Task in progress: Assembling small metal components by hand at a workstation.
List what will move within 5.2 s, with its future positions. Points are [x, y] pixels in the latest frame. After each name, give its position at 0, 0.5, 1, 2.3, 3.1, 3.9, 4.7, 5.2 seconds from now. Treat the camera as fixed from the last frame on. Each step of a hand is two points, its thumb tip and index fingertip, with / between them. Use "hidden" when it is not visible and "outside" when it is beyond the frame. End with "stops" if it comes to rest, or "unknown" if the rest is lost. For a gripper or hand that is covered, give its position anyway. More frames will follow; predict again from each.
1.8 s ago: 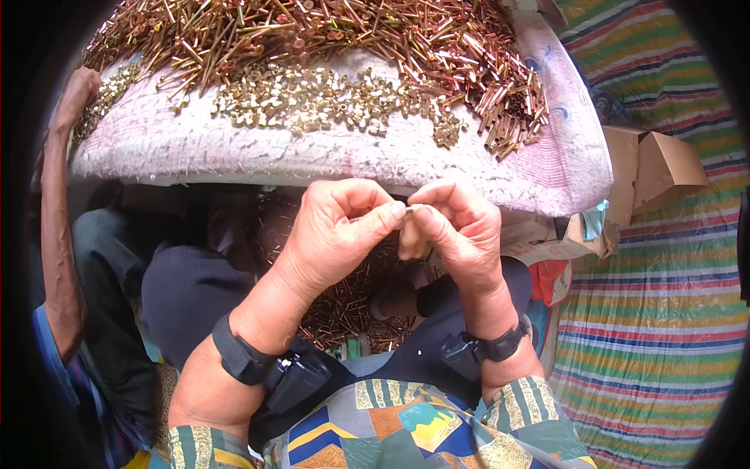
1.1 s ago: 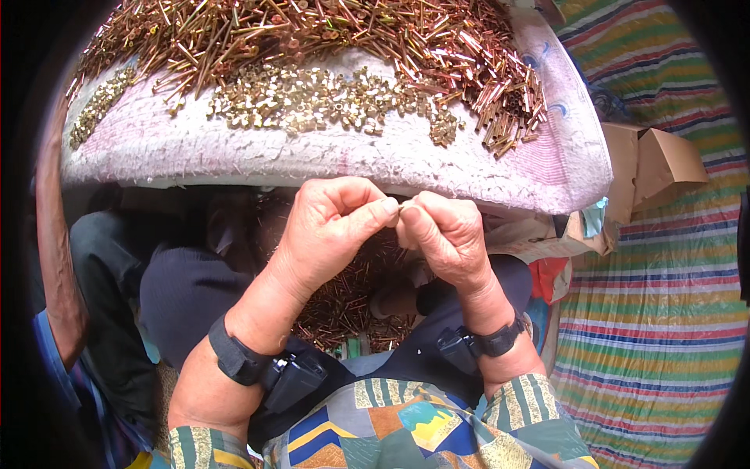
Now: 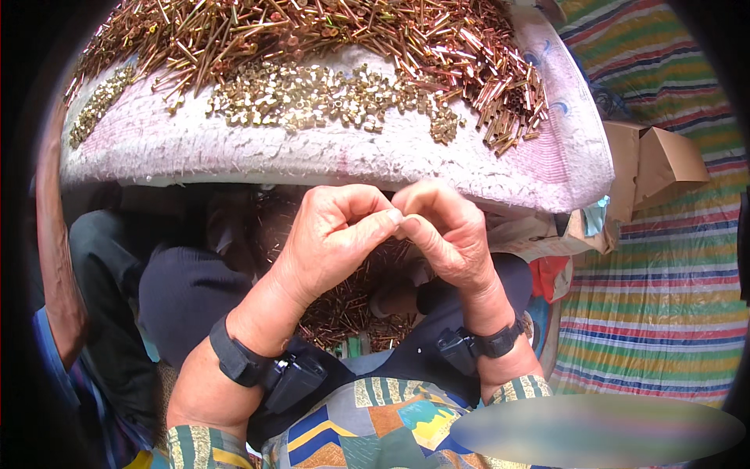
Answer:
left hand: [393, 221]/[391, 229] [395, 218]/[392, 199] [275, 141]/outside unknown
right hand: [406, 202]/[408, 224] [517, 256]/[499, 279] [489, 339]/[472, 351] [658, 444]/[671, 437] outside/[663, 466] unknown

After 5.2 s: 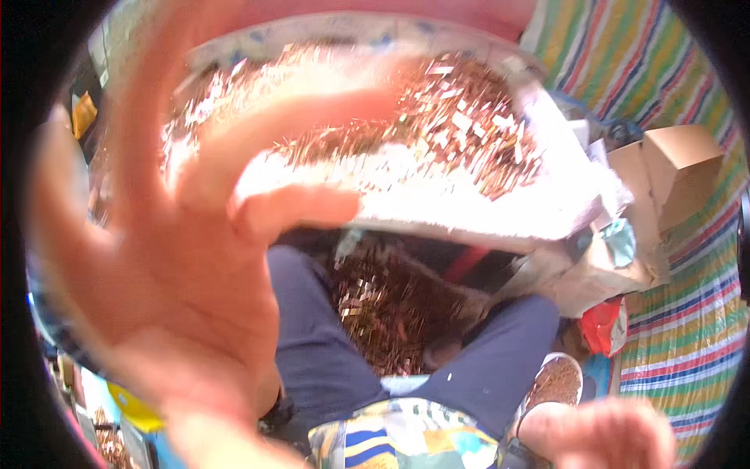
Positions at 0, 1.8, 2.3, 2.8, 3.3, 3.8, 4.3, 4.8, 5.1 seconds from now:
bunch of long brass-colored bolts: hidden hidden hidden hidden hidden hidden [391, 151] [361, 161] [354, 160]
right hand: outside/[655, 465] [524, 214]/[529, 210] [530, 220]/[532, 215] [479, 137]/[481, 120] [420, 98]/[414, 95] [467, 81]/[467, 79] [396, 136]/[391, 135] [371, 189]/[356, 176] [370, 183]/[354, 171]

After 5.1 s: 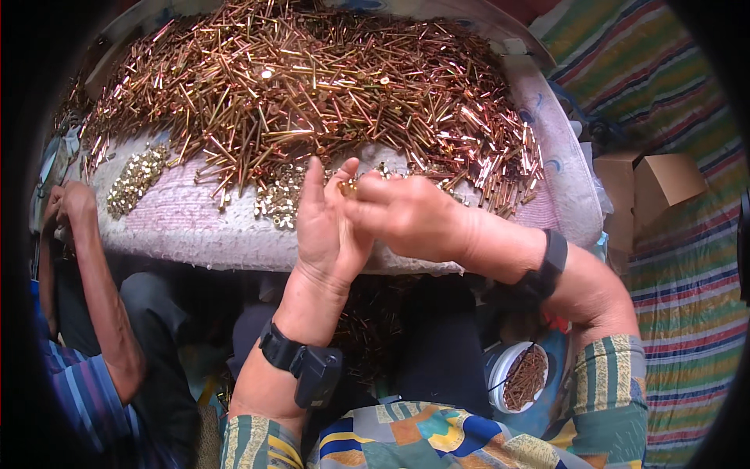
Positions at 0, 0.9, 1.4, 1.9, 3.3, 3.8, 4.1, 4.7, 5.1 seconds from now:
bunch of long brass-colored bolts: [349, 188] [367, 214] [372, 211] [374, 210] [359, 216] [365, 214] stops
left hand: [312, 159]/[362, 155] [393, 197]/[407, 207] [390, 195]/[406, 197] [393, 188]/[407, 186] [374, 184]/[404, 199] [375, 185]/[385, 207] [381, 186]/[405, 205] [385, 191]/[398, 197] [384, 192]/[399, 197]
right hand: [374, 222]/[353, 209] [431, 129]/[443, 134] [437, 137]/[448, 149] [441, 233]/[454, 227] [413, 144]/[408, 134] [434, 143]/[427, 132] [421, 119]/[424, 122] [419, 150]/[430, 153] [443, 154]/[444, 160]

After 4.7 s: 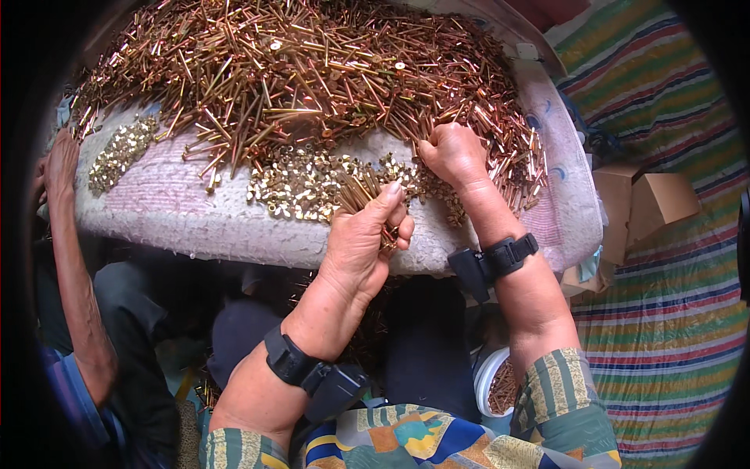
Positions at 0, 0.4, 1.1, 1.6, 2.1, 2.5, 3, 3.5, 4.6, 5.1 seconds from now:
bunch of long brass-colored bolts: [369, 208] [370, 209] [374, 206] [376, 204] [392, 208] [386, 210] [390, 216] [400, 229] [488, 242] [483, 244]
left hand: [392, 183]/[404, 191] [390, 184]/[405, 191] [403, 192]/[411, 185] [417, 201]/[413, 192] [418, 198]/[421, 211] [410, 202]/[415, 216] [418, 215]/[415, 221] [436, 236]/[436, 243] [509, 246]/[507, 254] [507, 248]/[503, 244]
right hand: [423, 143]/[434, 148] [452, 150]/[452, 157] [414, 135]/[424, 139] [498, 129]/[496, 135] [482, 139]/[482, 137] [441, 142]/[452, 107] [500, 168]/[515, 133] [391, 52]/[402, 34] [518, 190]/[521, 171] [439, 109]/[445, 76]

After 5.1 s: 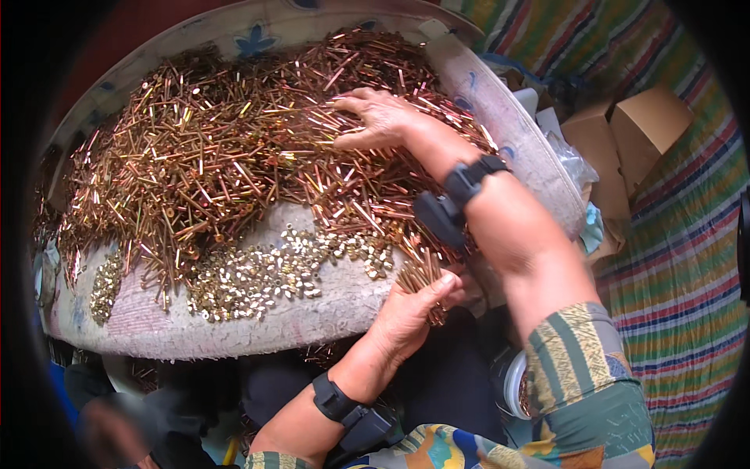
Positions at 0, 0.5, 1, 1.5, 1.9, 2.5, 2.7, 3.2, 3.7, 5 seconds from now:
bunch of long brass-colored bolts: [422, 280] [419, 282] [419, 278] [419, 285] [403, 354] [371, 370] [363, 365] [364, 362] [324, 376] [300, 381]
copper-colored metal sleeve: hidden hidden [479, 296] [475, 292] [471, 337] [401, 353] [420, 342] [379, 360] [375, 367] [346, 367]
left hand: [449, 277]/[450, 269] [448, 280]/[453, 268] [445, 273]/[448, 267] [443, 278]/[445, 270] [430, 352]/[434, 350] [391, 376]/[394, 369] [378, 375]/[384, 368] [370, 371]/[374, 363] [352, 374]/[357, 362] [326, 376]/[334, 380]
right hand: [337, 148]/[339, 105] [379, 187]/[370, 152] [522, 212]/[533, 187] [476, 300]/[483, 298] [459, 350]/[459, 345] [396, 364]/[398, 332] [412, 346]/[421, 316] [388, 355]/[385, 345] [374, 360]/[378, 370] [364, 362]/[362, 353]

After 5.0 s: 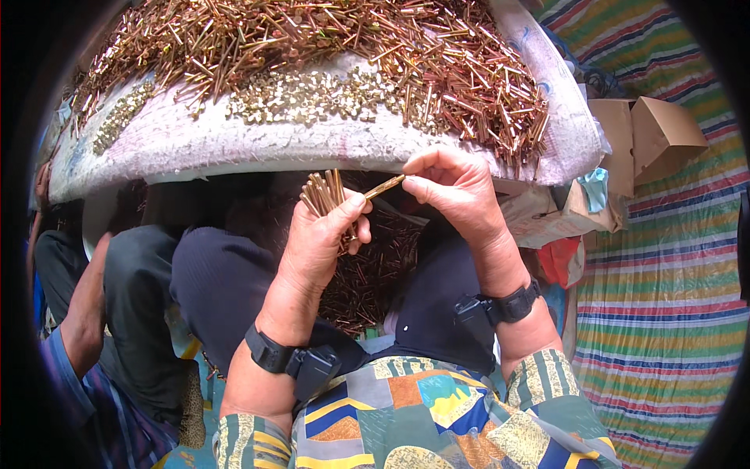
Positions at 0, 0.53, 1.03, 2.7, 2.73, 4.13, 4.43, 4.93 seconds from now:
bunch of long brass-colored bolts: [327, 199] [322, 201] [334, 207] [317, 216] [310, 213] [312, 221] [310, 219] [290, 207]
copper-colored metal sleeve: [388, 185] [386, 198] [395, 208] hidden hidden hidden hidden hidden
copper-colored metal sleeve: hidden hidden hidden [365, 195] [358, 188] [397, 179] [380, 177] [343, 194]
left hand: [360, 195]/[364, 206] [361, 203]/[362, 213] [370, 214]/[367, 222] [355, 218]/[359, 231] [350, 216]/[355, 228] [350, 226]/[344, 234] [340, 218]/[336, 228] [325, 206]/[329, 209]
right hand: [406, 187]/[407, 175] [406, 196]/[408, 189] [405, 192]/[422, 211] [380, 165]/[378, 179] [374, 161]/[372, 174] [413, 177]/[395, 173] [394, 171]/[379, 171] [344, 171]/[349, 170]

